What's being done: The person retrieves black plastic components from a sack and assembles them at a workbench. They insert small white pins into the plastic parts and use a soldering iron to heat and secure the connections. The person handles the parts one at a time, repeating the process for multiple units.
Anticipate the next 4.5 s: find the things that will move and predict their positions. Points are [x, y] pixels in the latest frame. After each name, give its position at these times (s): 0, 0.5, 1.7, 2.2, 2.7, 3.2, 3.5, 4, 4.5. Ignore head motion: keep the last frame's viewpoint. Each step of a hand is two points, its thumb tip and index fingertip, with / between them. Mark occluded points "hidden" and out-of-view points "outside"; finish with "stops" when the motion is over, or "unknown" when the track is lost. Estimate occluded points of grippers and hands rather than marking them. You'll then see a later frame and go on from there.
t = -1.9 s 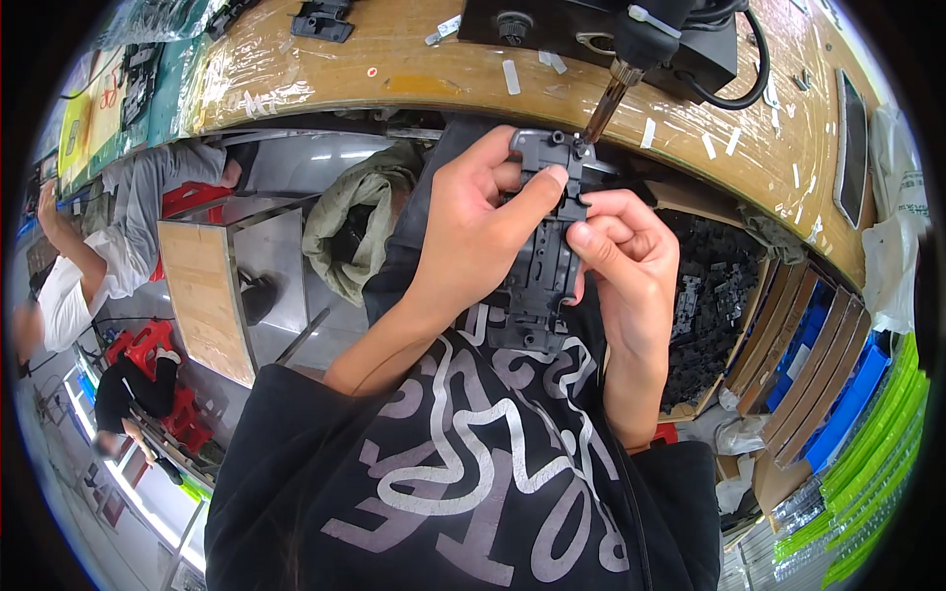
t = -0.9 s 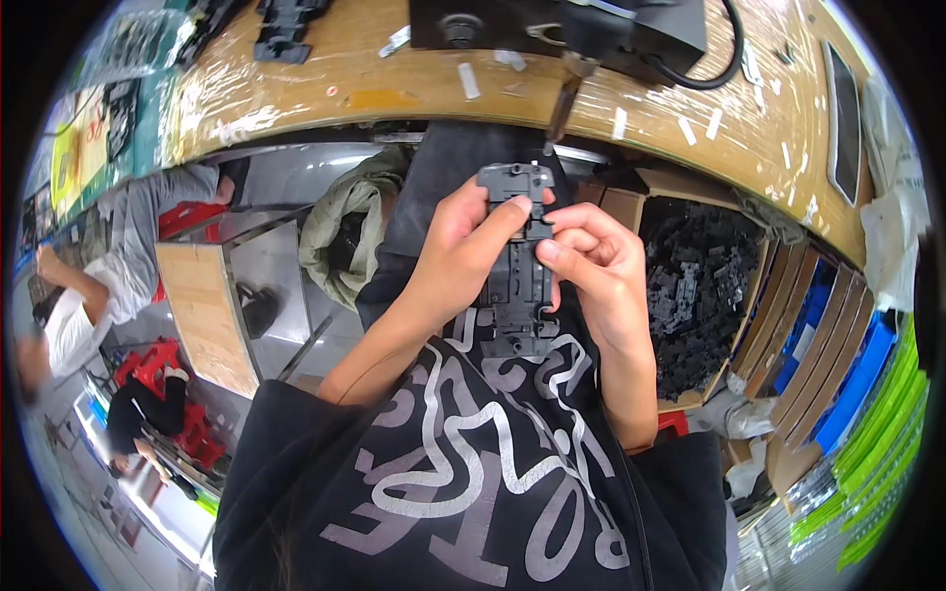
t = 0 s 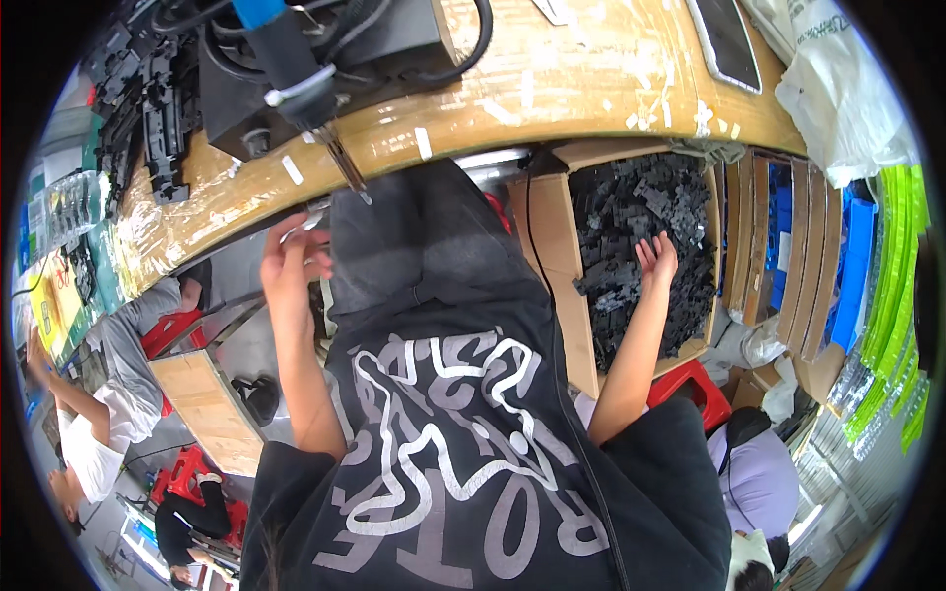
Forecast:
black plastic chassis: [166, 140] [166, 140] [112, 191] [185, 207] [389, 242] [397, 256] [407, 254] [401, 269] [420, 273]
small silver-white metal pin: hidden hidden hidden hidden [518, 120] [473, 176] [459, 189] [459, 195] [461, 206]
left hand: [300, 233]/[307, 217] [163, 162]/[116, 159] [124, 217]/[127, 203] [223, 266]/[207, 228] [391, 313]/[371, 275] [404, 306]/[380, 288] [406, 305]/[378, 294] [407, 307]/[382, 300] [415, 317]/[395, 296]
right hand: [663, 232]/[664, 237] outside outside outside [531, 131]/[521, 105] [510, 162]/[481, 143] [486, 184]/[479, 136] [489, 184]/[481, 123] [495, 198]/[483, 98]

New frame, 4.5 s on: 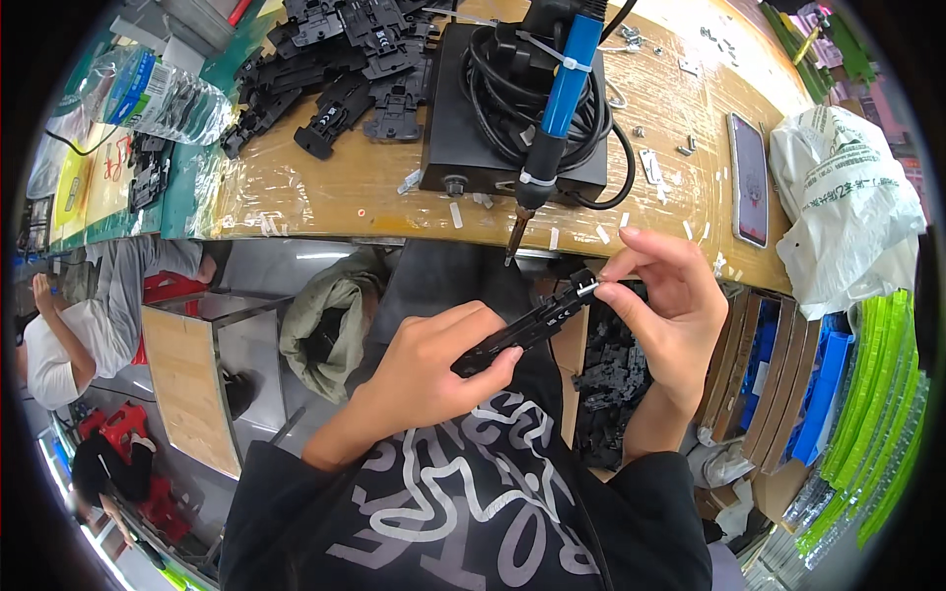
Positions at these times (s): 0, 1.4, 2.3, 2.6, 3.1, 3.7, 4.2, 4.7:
black plastic chassis: [529, 325] [534, 362] [484, 334] stops
small silver-white metal pin: [587, 290] [582, 319] hidden hidden hidden hidden hidden hidden
left hand: [510, 356]/[502, 336] [512, 327]/[537, 347] [488, 293]/[484, 284] stops
right hand: [603, 291]/[624, 235] [587, 315]/[584, 305] [512, 323]/[505, 309] [515, 325]/[508, 313] [514, 323]/[510, 311] [517, 325]/[511, 313] [516, 323]/[511, 310] [513, 319]/[509, 310]

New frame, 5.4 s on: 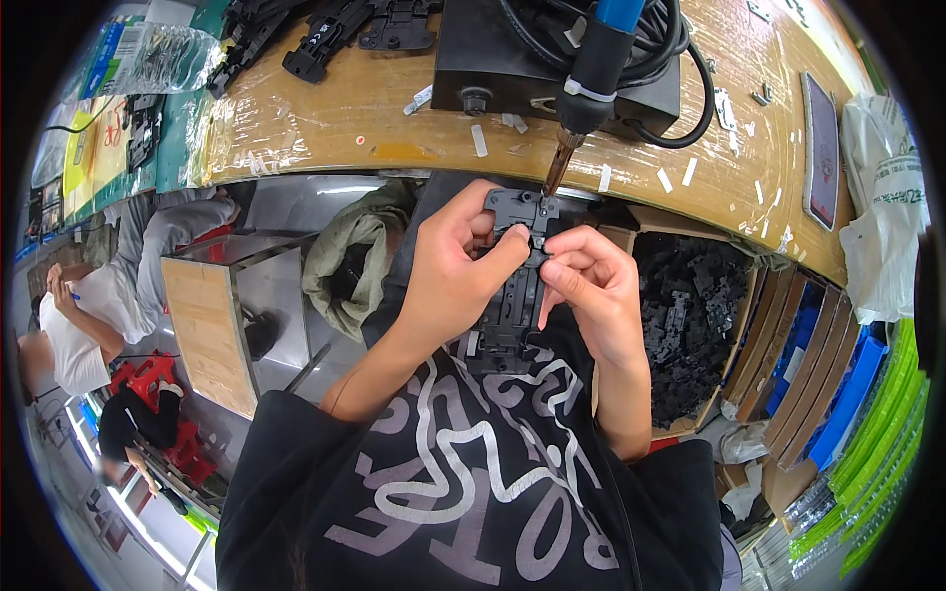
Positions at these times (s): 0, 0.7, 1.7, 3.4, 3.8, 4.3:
black plastic chassis: [513, 284] [511, 281] [510, 280] [498, 289] [503, 282] [655, 272]
left hand: [524, 233]/[522, 219] [523, 231]/[526, 207] [522, 227]/[525, 200] [507, 241]/[513, 219] [506, 234]/[505, 214] [491, 218]/[490, 210]
right hand: [548, 267]/[545, 255] [549, 265]/[546, 252] [549, 260]/[546, 251] [531, 280]/[529, 268] [530, 271]/[530, 265] [667, 276]/[670, 280]

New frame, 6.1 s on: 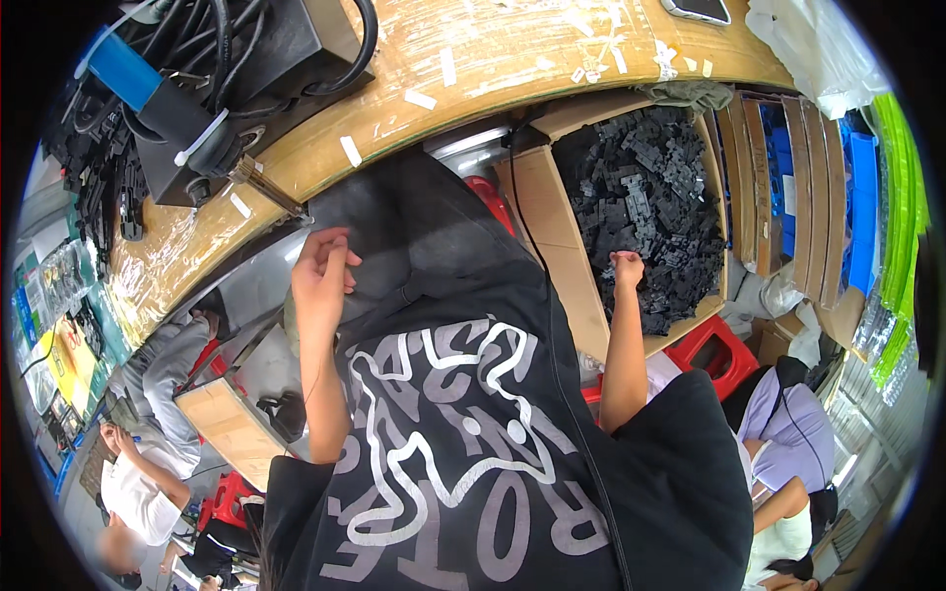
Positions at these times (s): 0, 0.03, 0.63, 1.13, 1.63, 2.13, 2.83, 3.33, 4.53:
black plastic chassis: hidden hidden hidden hidden hidden hidden [76, 119] hidden [439, 424]
small silver-white metal pin: hidden hidden outside outside outside outside outside outside [463, 275]
left hand: [341, 240]/[347, 233] [339, 241]/[344, 234] [204, 336]/[199, 312] unknown
right hand: [615, 255]/[619, 256] [615, 255]/[618, 255] [704, 126]/[716, 116] outside outside outside outside outside [429, 319]/[439, 275]

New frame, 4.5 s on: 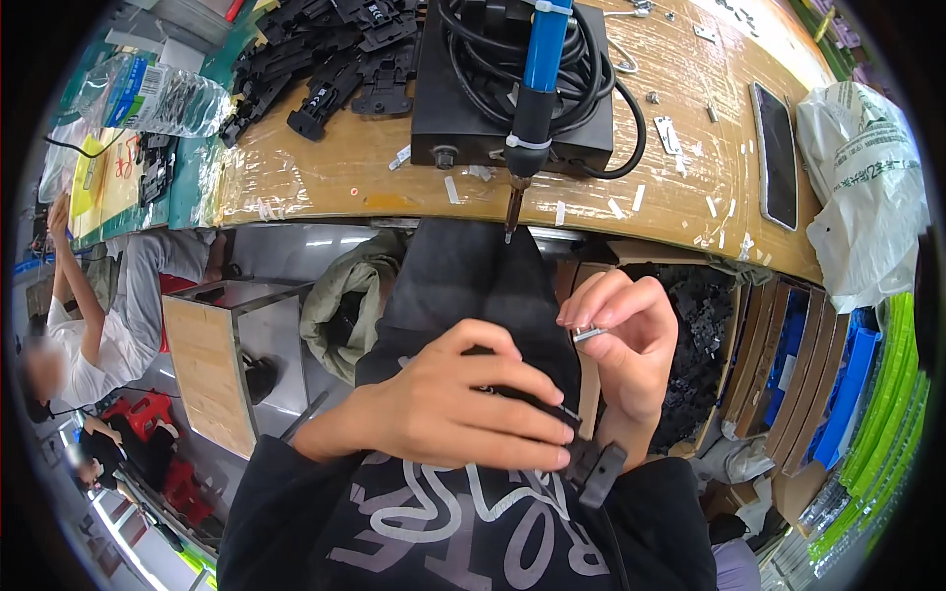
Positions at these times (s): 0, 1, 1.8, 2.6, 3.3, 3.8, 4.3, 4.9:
black plastic chassis: [550, 426] [544, 392] [530, 413] [491, 340] [478, 326] [480, 330] [479, 323] [486, 321]
small silver-white metal pin: [588, 332] [572, 361] [606, 386] hidden hidden hidden hidden hidden
left hand: [534, 443]/[554, 452] [509, 464]/[481, 459] [529, 399]/[544, 379] [501, 301]/[497, 281] [480, 286]/[480, 266] [478, 287]/[485, 266] [473, 275]/[478, 256] [482, 275]/[482, 257]
right hand: [581, 348]/[604, 323] [578, 365]/[586, 345] [623, 381]/[634, 368] [513, 350]/[519, 342] [502, 326]/[494, 308] [504, 318]/[497, 307] [509, 310]/[496, 298] [513, 309]/[507, 295]

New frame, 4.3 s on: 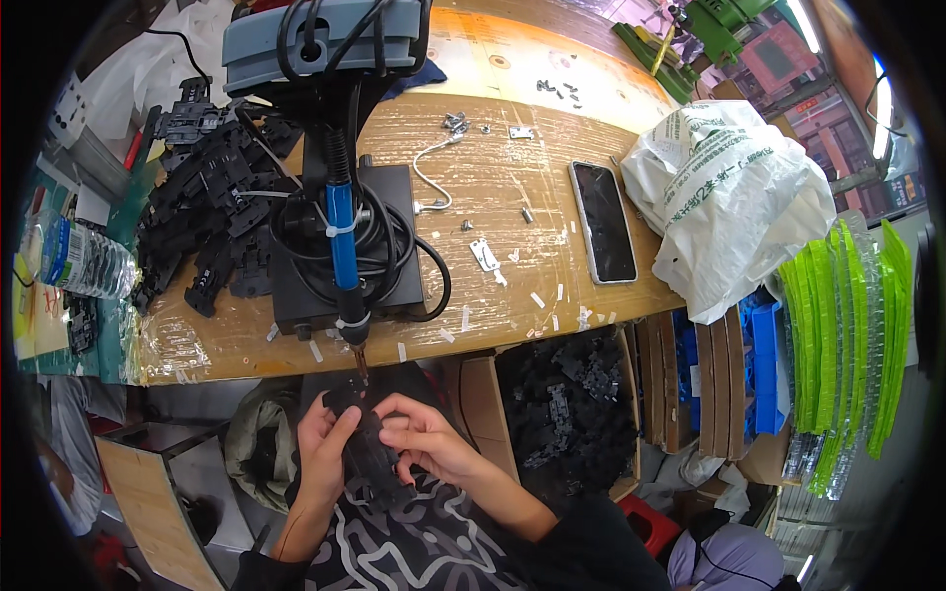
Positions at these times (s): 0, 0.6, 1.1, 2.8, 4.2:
black plastic chassis: [368, 446] [373, 444] [380, 444] [388, 448] [381, 444]
left hand: [353, 409]/[354, 393] [360, 408]/[357, 393] [366, 405]/[363, 395] [379, 413]/[374, 400] [373, 407]/[367, 395]
right hand: [389, 431]/[377, 423] [391, 430]/[385, 419] [398, 425]/[391, 414] [406, 431]/[401, 419] [400, 428]/[395, 415]

